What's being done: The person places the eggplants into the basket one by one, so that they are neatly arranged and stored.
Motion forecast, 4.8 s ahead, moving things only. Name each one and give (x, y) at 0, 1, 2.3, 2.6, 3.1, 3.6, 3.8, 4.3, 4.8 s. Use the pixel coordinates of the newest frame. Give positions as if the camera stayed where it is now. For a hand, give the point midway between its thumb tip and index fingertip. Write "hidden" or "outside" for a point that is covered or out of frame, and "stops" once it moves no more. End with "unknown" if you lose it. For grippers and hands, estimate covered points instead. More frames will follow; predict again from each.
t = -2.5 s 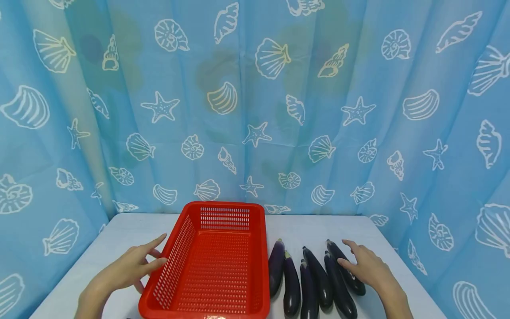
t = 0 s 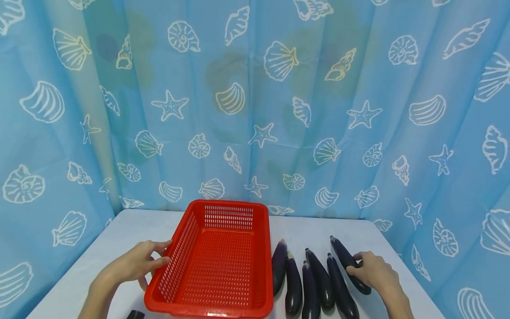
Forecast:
dark purple eggplant: (350, 265) (337, 254) (302, 235) (291, 232) (272, 234) (254, 238) (247, 236) (233, 235) (227, 239)
right hand: (352, 263) (341, 251) (310, 237) (300, 235) (283, 237) (266, 240) (260, 238) (248, 235) (241, 239)

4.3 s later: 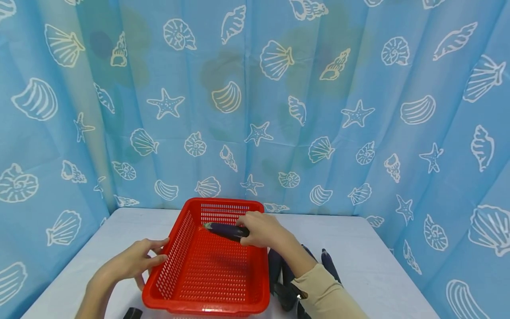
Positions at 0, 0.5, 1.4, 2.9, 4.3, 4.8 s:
dark purple eggplant: (229, 232) (224, 237) (220, 242) (221, 250) stops
right hand: (244, 232) (237, 236) (229, 239) (233, 245) (232, 233) (250, 233)

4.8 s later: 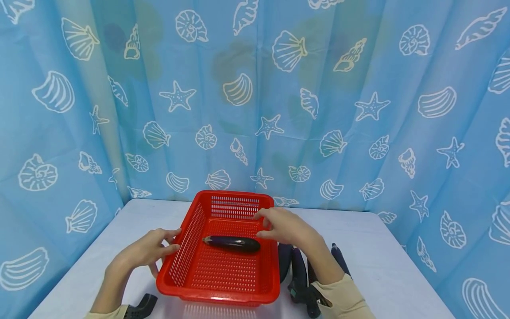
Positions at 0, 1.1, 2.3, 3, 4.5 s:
right hand: (261, 226) (293, 245) (329, 249) (337, 257) (343, 267)

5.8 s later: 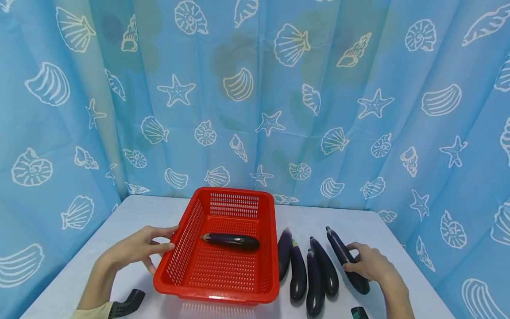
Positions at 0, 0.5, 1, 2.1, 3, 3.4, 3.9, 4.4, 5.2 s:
dark purple eggplant: (347, 261) (342, 251) (333, 249) (300, 230) (259, 225) (241, 226) (230, 236) (226, 242) (229, 240)
right hand: (345, 255) (341, 246) (333, 245) (307, 231) (271, 225) (251, 225) (240, 234) (235, 241) (237, 240)

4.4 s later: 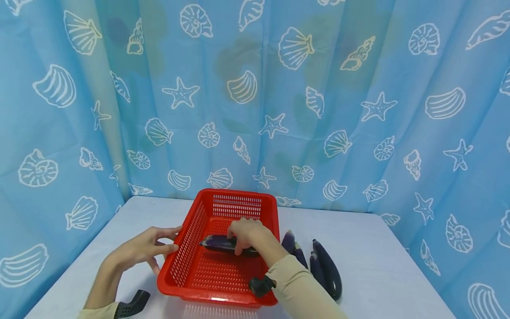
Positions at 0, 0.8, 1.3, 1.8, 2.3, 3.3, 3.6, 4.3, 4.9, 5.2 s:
dark purple eggplant: (229, 244) (232, 241) (232, 238) stops
right hand: (238, 242) (240, 241) (243, 241) (245, 238) (246, 233) (255, 229) (265, 231) (291, 242) (309, 254) (316, 252)

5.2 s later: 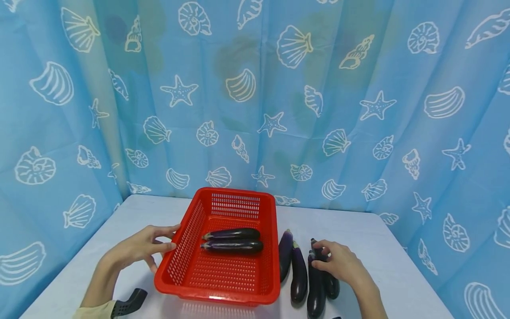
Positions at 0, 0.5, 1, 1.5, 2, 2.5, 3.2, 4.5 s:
dark purple eggplant: (328, 273) (328, 273) (328, 273) (328, 273) (327, 270) (328, 270) (331, 269) (327, 261)
right hand: (314, 252) (321, 253) (324, 256) (326, 256) (326, 258) (326, 259) (329, 257) (329, 249)

